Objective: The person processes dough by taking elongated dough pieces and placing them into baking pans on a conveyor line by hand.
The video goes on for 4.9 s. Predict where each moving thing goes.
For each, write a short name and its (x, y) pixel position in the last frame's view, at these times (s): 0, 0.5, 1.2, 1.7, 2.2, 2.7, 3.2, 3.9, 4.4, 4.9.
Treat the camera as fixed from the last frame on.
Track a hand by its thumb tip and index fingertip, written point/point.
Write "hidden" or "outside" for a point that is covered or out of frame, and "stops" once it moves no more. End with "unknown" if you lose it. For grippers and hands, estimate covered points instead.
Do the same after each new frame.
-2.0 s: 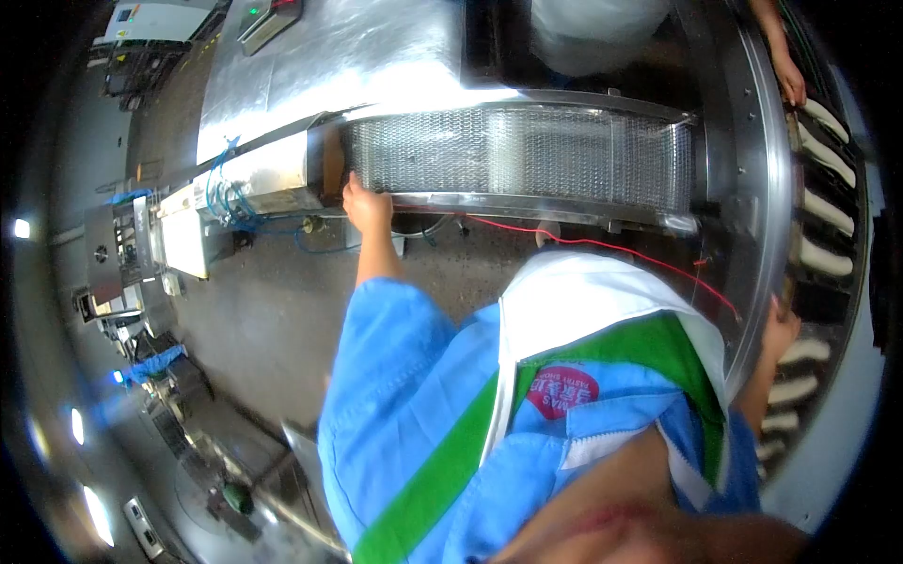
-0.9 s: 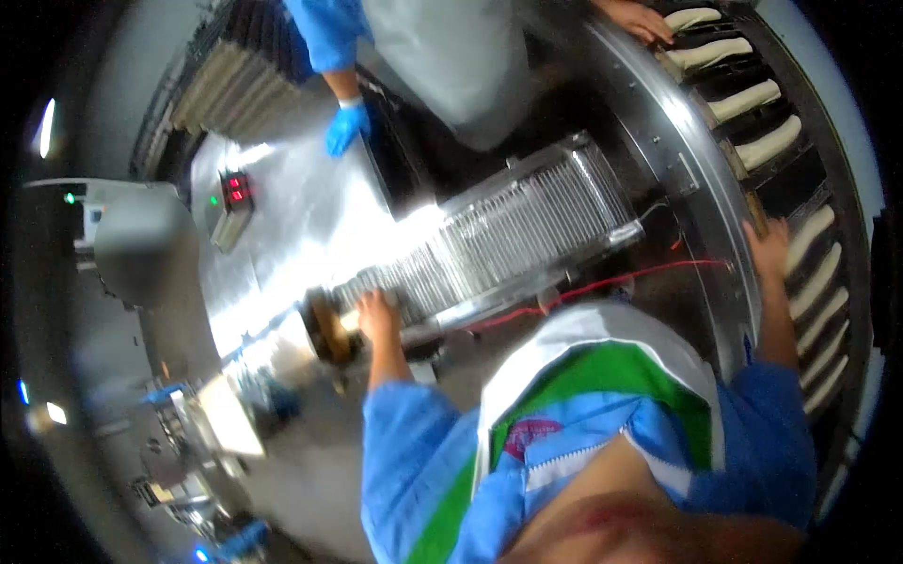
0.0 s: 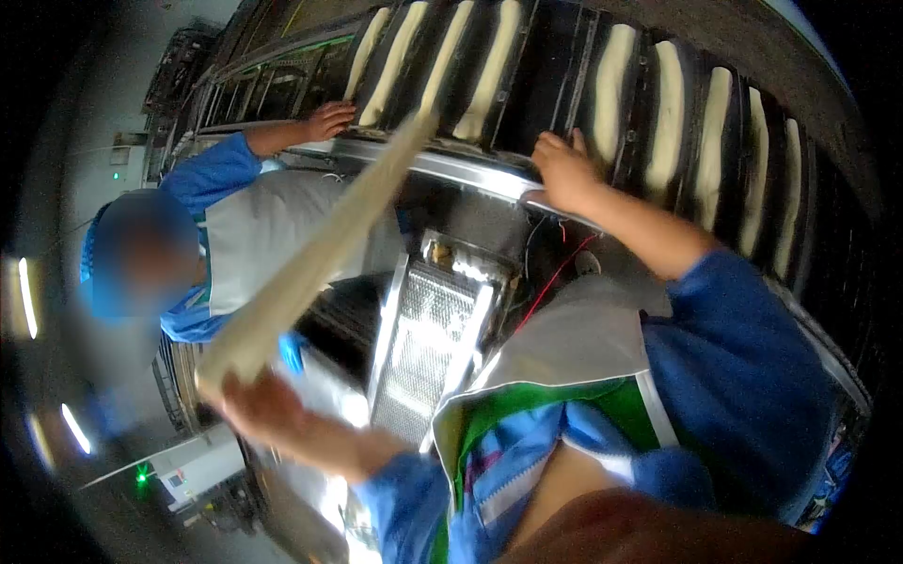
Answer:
long pale dough piece: (317, 254) (518, 73) (465, 77) (465, 77) hidden hidden hidden hidden hidden hidden
long pale dough piece: hidden hidden hidden hidden hidden hidden hidden (457, 472) (457, 472) (422, 465)
left hand: (222, 365)/(211, 347) (485, 149)/(481, 139) (424, 148)/(431, 145) (453, 340)/(441, 335) (471, 424)/(456, 420) (478, 427)/(453, 432) (481, 419)/(458, 426) (490, 425)/(469, 434) (497, 396)/(467, 396) (439, 417)/(425, 409)
right hand: (530, 197)/(541, 157) (665, 211)/(666, 188) (754, 233)/(757, 214) (767, 220)/(774, 198) (742, 162)/(759, 145) (754, 159)/(767, 150) (759, 174)/(769, 165) (750, 155)/(757, 142) (762, 155)/(769, 141) (747, 189)/(761, 177)

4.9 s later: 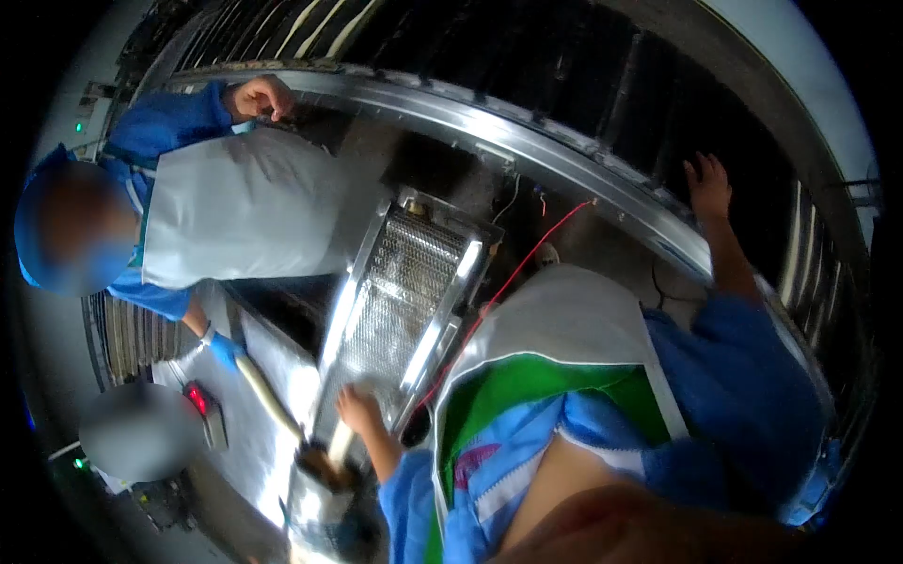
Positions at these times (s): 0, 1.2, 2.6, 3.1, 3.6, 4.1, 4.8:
long pale dough piece: (340, 440) (584, 115) (546, 79) stops
long pale dough piece: hidden hidden hidden hidden (393, 428) (399, 432) (351, 449)
left hand: (361, 393)/(348, 385) (529, 188)/(530, 149) (424, 363)/(411, 358) (457, 387)/(434, 393) (439, 399)/(414, 409) (421, 411)/(395, 406) (325, 444)/(306, 445)
right hand: (686, 164)/(704, 154) (593, 47)/(594, 34) (637, 171)/(653, 154) (661, 120)/(674, 100) (670, 107)/(682, 89) (690, 126)/(707, 113) (631, 175)/(650, 152)

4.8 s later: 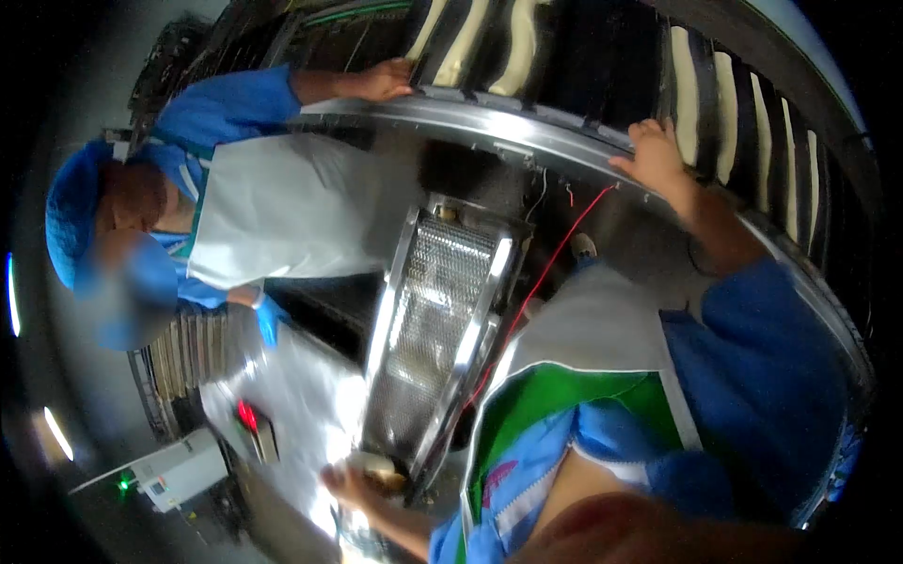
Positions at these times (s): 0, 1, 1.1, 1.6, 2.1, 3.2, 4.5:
long pale dough piece: (521, 45) (521, 45) (521, 45) (521, 45) (554, 103) (488, 30) hidden
long pale dough piece: (370, 465) (552, 78) (549, 80) (552, 89) (622, 121) (538, 33) hidden
left hand: (344, 460)/(328, 462) (524, 183)/(536, 167) (523, 188)/(531, 175) (536, 221)/(542, 204) (619, 212)/(612, 182) (495, 402)/(473, 399) (469, 413)/(446, 416)
right hand: (618, 161)/(634, 134) (585, 236)/(597, 204) (584, 231)/(595, 202) (555, 126)/(539, 135) (555, 36)/(540, 25) (595, 127)/(591, 94) (706, 141)/(720, 121)

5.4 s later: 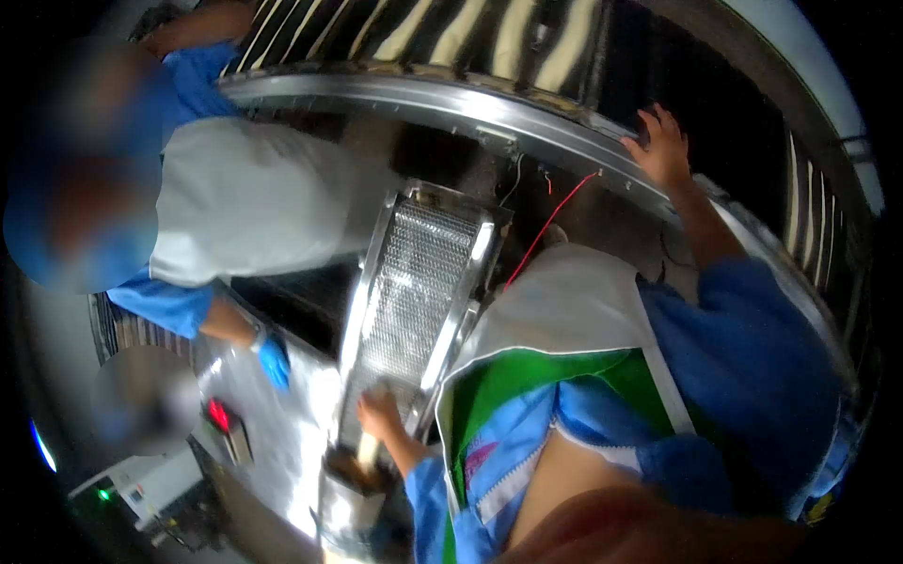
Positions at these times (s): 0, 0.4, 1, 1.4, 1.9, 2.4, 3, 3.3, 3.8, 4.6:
long pale dough piece: (368, 448) (301, 418) (596, 127) (625, 121) (636, 96) stops
long pale dough piece: hidden hidden hidden hidden hidden hidden hidden hidden (394, 478) (440, 489)
left hand: (383, 388)/(365, 393) (263, 442)/(243, 435) (595, 241)/(587, 177) (597, 206)/(617, 176) (454, 367)/(439, 359) (434, 436)/(415, 439) (427, 455)/(407, 460) (405, 451)/(383, 456) (412, 459)/(397, 452) (419, 479)/(407, 482)
right hand: (630, 141)/(646, 112) (554, 176)/(550, 141) (643, 58)/(620, 53) (648, 105)/(642, 84) (673, 215)/(680, 201) (646, 237)/(662, 209) (666, 253)/(687, 229) (662, 244)/(680, 218) (659, 234)/(673, 209) (674, 224)/(685, 198)

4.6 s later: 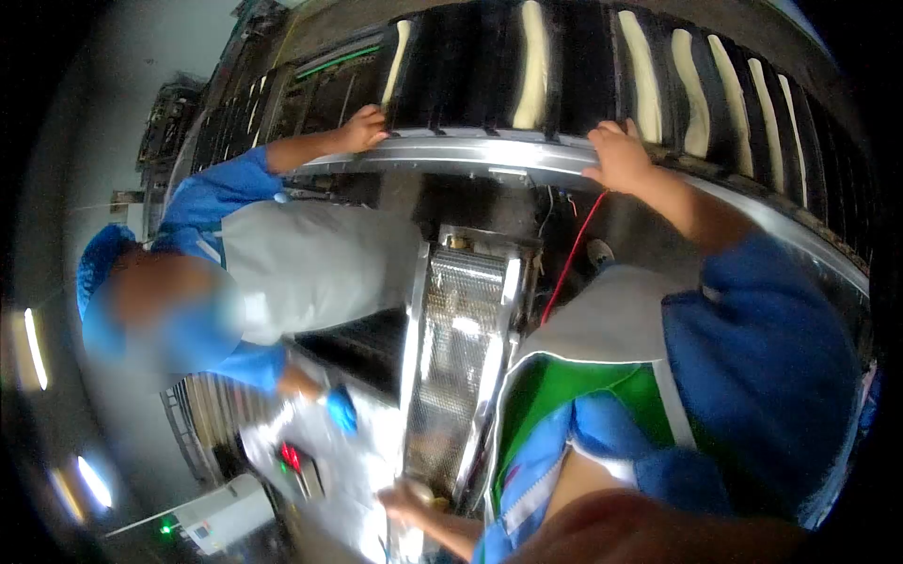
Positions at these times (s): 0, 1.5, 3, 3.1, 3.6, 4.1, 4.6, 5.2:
long pale dough piece: (422, 495) (583, 37) (511, 49) stops
long pale dough piece: hidden hidden hidden hidden hidden (361, 486) (361, 486) (305, 422)
left hand: (392, 480)/(385, 483) (588, 87)/(588, 82) (442, 438)/(427, 441) (435, 446)/(420, 450) (407, 441)/(389, 444) (406, 441)/(395, 440) (417, 473)/(401, 472) (366, 454)/(363, 455)
right hand: (592, 172)/(594, 137) (576, 7)/outside (461, 180)/(461, 153) (463, 190)/(461, 159) (468, 195)/(465, 150) (482, 189)/(477, 149) (487, 203)/(482, 156) (471, 172)/(463, 128)

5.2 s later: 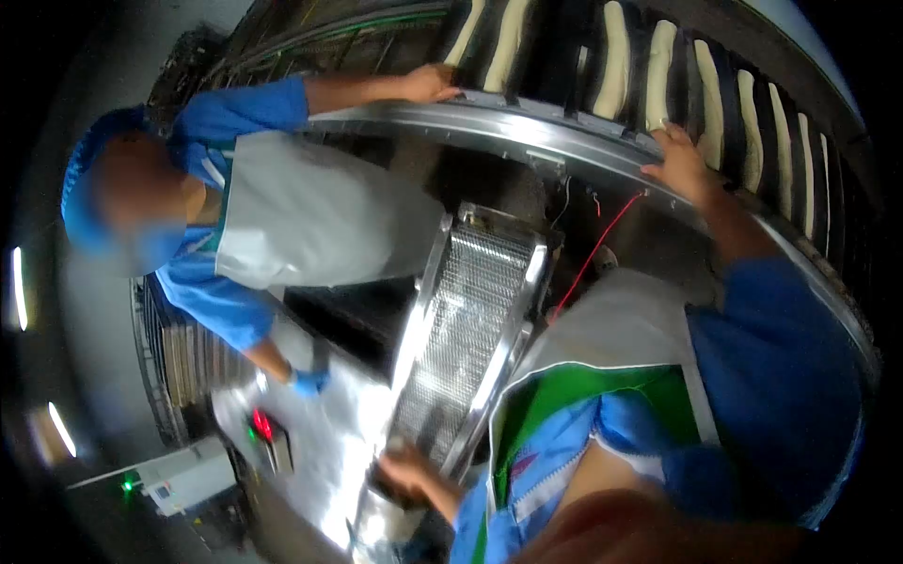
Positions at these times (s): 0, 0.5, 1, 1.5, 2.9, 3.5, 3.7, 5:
long pale dough piece: (376, 409) (364, 245) outside (476, 103) (476, 103) (476, 103) (476, 103) hidden
left hand: (392, 446)/(384, 447) (255, 352)/(234, 318) (567, 70)/(561, 59) (555, 142)/(548, 125) (471, 448)/(446, 449) (483, 454)/(462, 458) (483, 456)/(462, 463) (473, 436)/(459, 431)
right hand: (648, 170)/(654, 131) (659, 167)/(659, 127) (673, 157)/(664, 120) (686, 163)/(672, 125) (723, 187)/(733, 169) (700, 196)/(702, 174) (698, 201)/(699, 176) (735, 221)/(749, 196)

